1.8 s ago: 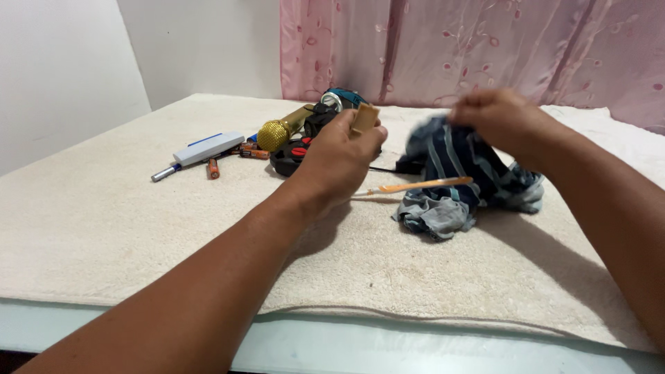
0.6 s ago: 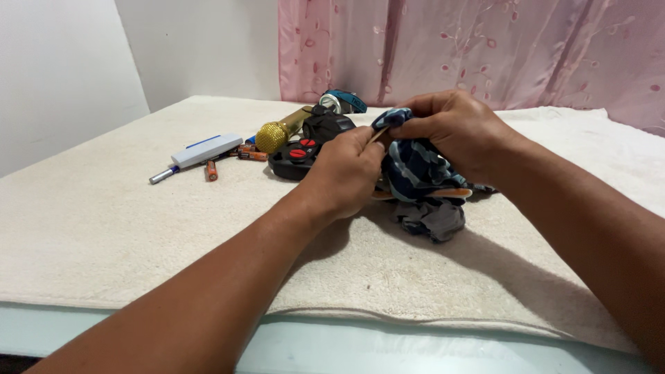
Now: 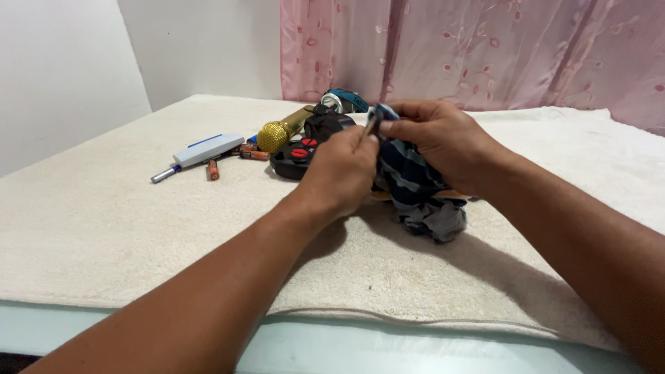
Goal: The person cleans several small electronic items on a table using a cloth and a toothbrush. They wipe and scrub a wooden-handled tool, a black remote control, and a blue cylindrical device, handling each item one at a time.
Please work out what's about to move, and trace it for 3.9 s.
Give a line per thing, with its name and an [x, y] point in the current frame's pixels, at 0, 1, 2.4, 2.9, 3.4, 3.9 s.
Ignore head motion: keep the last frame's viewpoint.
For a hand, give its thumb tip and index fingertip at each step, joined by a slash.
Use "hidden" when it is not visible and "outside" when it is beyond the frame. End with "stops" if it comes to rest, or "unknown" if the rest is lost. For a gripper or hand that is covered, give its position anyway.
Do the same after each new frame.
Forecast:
gold plastic battery cover: [371, 126] [389, 121] [375, 117] [390, 132] [390, 133] hidden
blue striped cloth: [416, 179] [419, 188] [411, 175] [419, 176] [425, 169] [415, 195]
left hand: [372, 136]/[381, 151] [387, 137]/[391, 158] [381, 130]/[379, 145] [397, 142]/[386, 155] [393, 145]/[378, 150] [373, 140]/[380, 150]
right hand: [388, 123]/[373, 126] [389, 122]/[377, 135] [398, 105]/[381, 103] [402, 104]/[388, 106] [426, 99]/[411, 100] [372, 130]/[356, 122]

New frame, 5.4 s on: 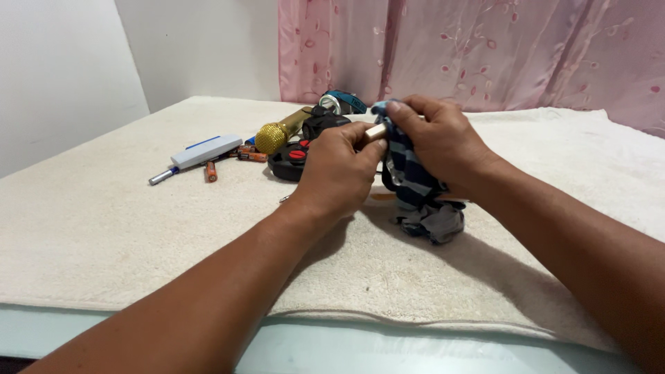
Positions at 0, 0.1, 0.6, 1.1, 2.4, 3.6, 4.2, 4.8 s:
gold plastic battery cover: [375, 133] [380, 129] [379, 126] [356, 117] [375, 155] hidden [368, 132] [382, 134]
left hand: [384, 140]/[389, 138] [387, 138]/[392, 140] [386, 137]/[391, 146] [373, 119]/[371, 136] [368, 117]/[389, 143] [398, 132]/[406, 143] [362, 125]/[379, 138] [381, 118]/[381, 144]
right hand: [394, 106]/[382, 122] [405, 99]/[387, 121] [407, 101]/[390, 123] [396, 120]/[382, 122] [377, 115]/[368, 120] [397, 110]/[384, 123] [392, 104]/[372, 97] [423, 89]/[392, 111]

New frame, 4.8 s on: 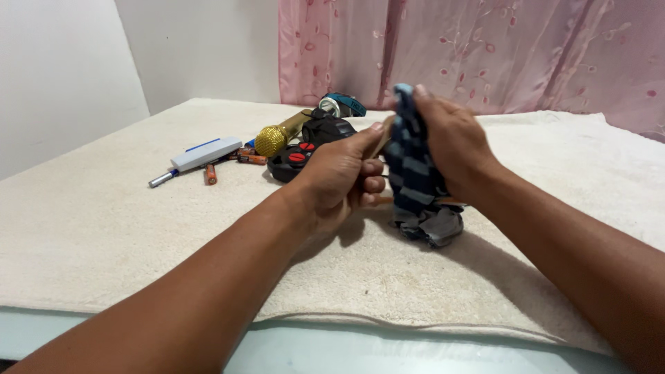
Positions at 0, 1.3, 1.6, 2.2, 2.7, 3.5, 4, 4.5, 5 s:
gold plastic battery cover: [381, 138] [372, 137] [373, 141] [365, 137] [370, 138] [369, 139] [350, 128] [355, 127] [359, 125]
blue striped cloth: [418, 175] [415, 183] [415, 188] [413, 188] [413, 186] [412, 187] [415, 183] [410, 207] [409, 207]
left hand: [380, 123]/[380, 149] [387, 152]/[393, 153] [383, 157]/[388, 162] [375, 142]/[375, 146] [374, 148]/[372, 144] [372, 151]/[368, 147] [338, 107]/[362, 135] [342, 107]/[365, 150] [349, 112]/[369, 159]
right hand: [423, 94]/[391, 116] [394, 111]/[374, 127] [378, 112]/[366, 137] [378, 114]/[363, 137] [379, 112]/[366, 136] [377, 113]/[363, 136] [390, 107]/[397, 109] [373, 139]/[355, 132] [373, 131]/[371, 125]

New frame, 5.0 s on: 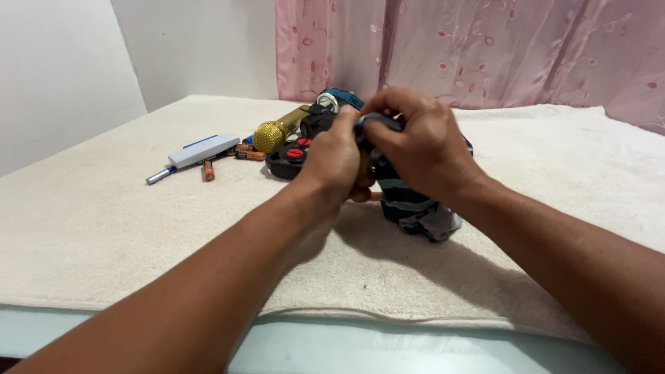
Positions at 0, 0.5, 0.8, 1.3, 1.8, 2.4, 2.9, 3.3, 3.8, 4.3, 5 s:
gold plastic battery cover: [356, 118] [356, 122] [356, 125] [369, 159] [378, 169] [372, 151] [367, 137] [372, 160] [385, 159] [349, 116] [332, 114]
blue striped cloth: [407, 201] [403, 200] [411, 197] [410, 190] [411, 200] [411, 200] [414, 166] [410, 186] [415, 196] [421, 188] [429, 219]
orange and white toothbrush: [375, 195] [375, 195] [375, 195] [375, 195] [375, 195] [375, 195] [375, 195] [375, 195] [375, 195] [375, 195] [349, 187]
left hand: [346, 105]/[367, 152] [341, 107]/[368, 148] [343, 118]/[368, 152] [360, 117]/[372, 159] [369, 122]/[386, 164] [367, 118]/[373, 151] [354, 116]/[377, 148] [362, 118]/[377, 161] [386, 124]/[394, 159] [361, 104]/[364, 124] [327, 104]/[347, 108]
right hand: [370, 124]/[369, 118] [359, 136]/[362, 114] [372, 152]/[361, 148] [374, 130]/[360, 114] [377, 135]/[374, 122] [380, 133]/[383, 127] [418, 101]/[401, 106] [380, 125]/[370, 126] [388, 123]/[383, 138] [391, 122]/[400, 165] [369, 197]/[377, 198]

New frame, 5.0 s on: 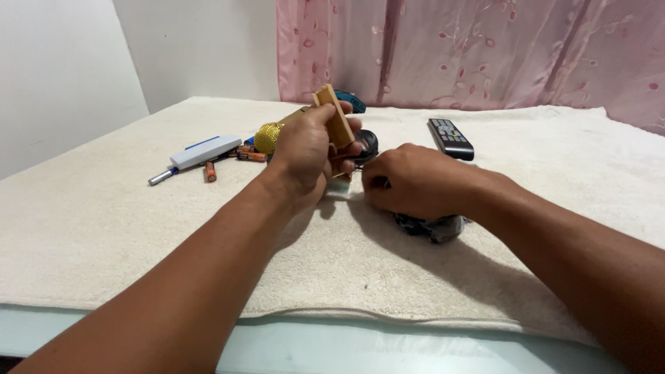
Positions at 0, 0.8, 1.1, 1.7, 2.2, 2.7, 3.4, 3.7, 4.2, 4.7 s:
gold plastic battery cover: [335, 116] [336, 130] [338, 124] [330, 114] [323, 112] stops
orange and white toothbrush: [351, 188] [441, 71] [431, 76] [353, 142] [346, 142] [346, 142] [343, 147] [344, 143] [352, 134] [345, 137]
left hand: [329, 106]/[349, 110] [331, 112]/[352, 118] [326, 106]/[351, 110] [321, 102]/[346, 97] [313, 97]/[337, 92] [310, 93]/[336, 94] [309, 97]/[335, 99] [311, 95]/[334, 96] [310, 95]/[335, 94] [310, 92]/[333, 89]
right hand: [371, 199]/[379, 199] [478, 23]/[451, 31] [434, 63]/[407, 71] [367, 143]/[370, 164] [360, 142]/[365, 168] [355, 142]/[366, 158] [355, 144]/[358, 167] [354, 141]/[365, 162] [366, 138]/[364, 168] [360, 140]/[361, 157]

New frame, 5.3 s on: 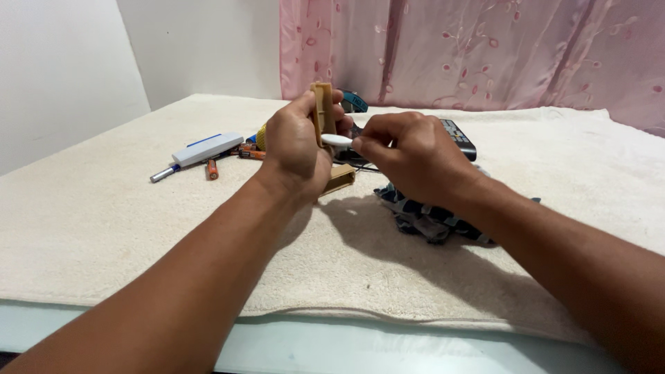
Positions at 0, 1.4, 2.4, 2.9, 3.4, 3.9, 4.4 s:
gold plastic battery cover: [324, 112] [311, 103] [350, 126] [357, 118] [375, 122] [378, 120] [347, 125]
blue striped cloth: [434, 220] [434, 220] [414, 197] [416, 210] [416, 211] [420, 209] [430, 204]
orange and white toothbrush: [344, 142] [335, 187] [381, 209] stops
left hand: [317, 91]/[339, 93] [299, 86]/[326, 105] [337, 101]/[365, 114] [339, 97]/[371, 105] [368, 101]/[390, 111] [375, 105]/[392, 111] [329, 97]/[353, 105]
right hand: [362, 144]/[370, 159] [348, 182]/[343, 178] [371, 124]/[362, 129] [355, 149]/[349, 161] [368, 140]/[358, 155] [371, 146]/[357, 155] [416, 119]/[399, 113]

